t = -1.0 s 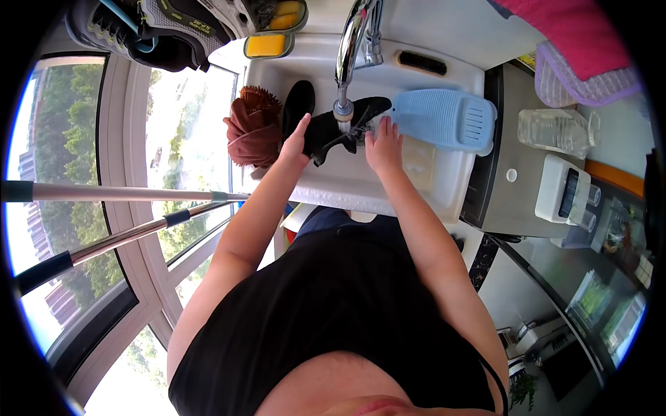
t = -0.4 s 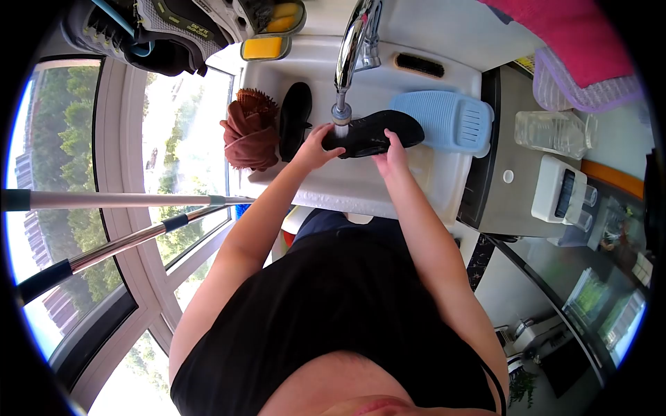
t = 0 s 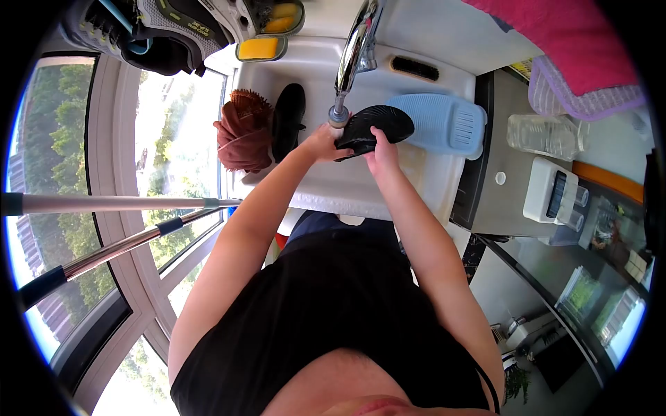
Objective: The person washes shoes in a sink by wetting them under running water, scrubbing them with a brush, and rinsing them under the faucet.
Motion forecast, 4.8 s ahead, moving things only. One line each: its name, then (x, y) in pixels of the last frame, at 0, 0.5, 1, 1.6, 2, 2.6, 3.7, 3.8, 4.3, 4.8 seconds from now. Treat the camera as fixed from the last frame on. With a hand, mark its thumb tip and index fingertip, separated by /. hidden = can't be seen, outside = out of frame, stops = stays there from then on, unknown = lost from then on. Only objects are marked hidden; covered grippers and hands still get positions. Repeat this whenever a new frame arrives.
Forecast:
black leather shoe: (369, 129) (338, 135) (336, 146) (323, 130) (334, 129) (338, 126) (311, 108) (310, 107) (311, 122) (320, 123)
left hand: (352, 151)/(356, 112) (335, 149)/(334, 108) (337, 150)/(341, 115) (305, 122)/(317, 115) (337, 133)/(330, 110) (327, 112)/(330, 108) (313, 105)/(307, 104) (312, 104)/(305, 103) (309, 113)/(301, 114) (312, 106)/(306, 109)
right hand: (373, 124)/(373, 121) (342, 124)/(359, 114) (330, 135)/(350, 109) (349, 144)/(355, 143) (357, 129)/(361, 133) (349, 160)/(353, 151) (352, 145)/(354, 140) (348, 144)/(350, 138) (351, 151)/(353, 146) (362, 151)/(353, 142)

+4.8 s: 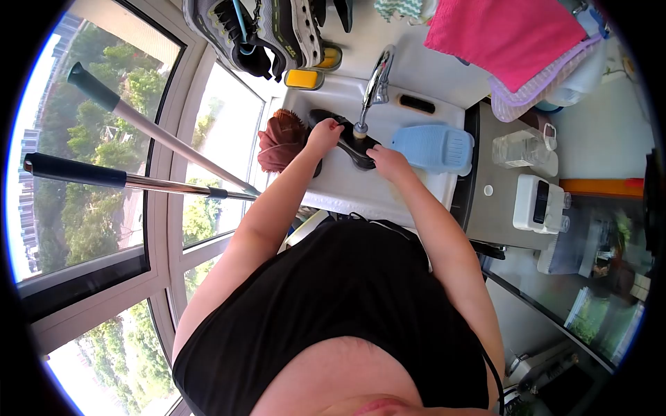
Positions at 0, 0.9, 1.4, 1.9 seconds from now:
black leather shoe: (347, 137) (360, 140) stops

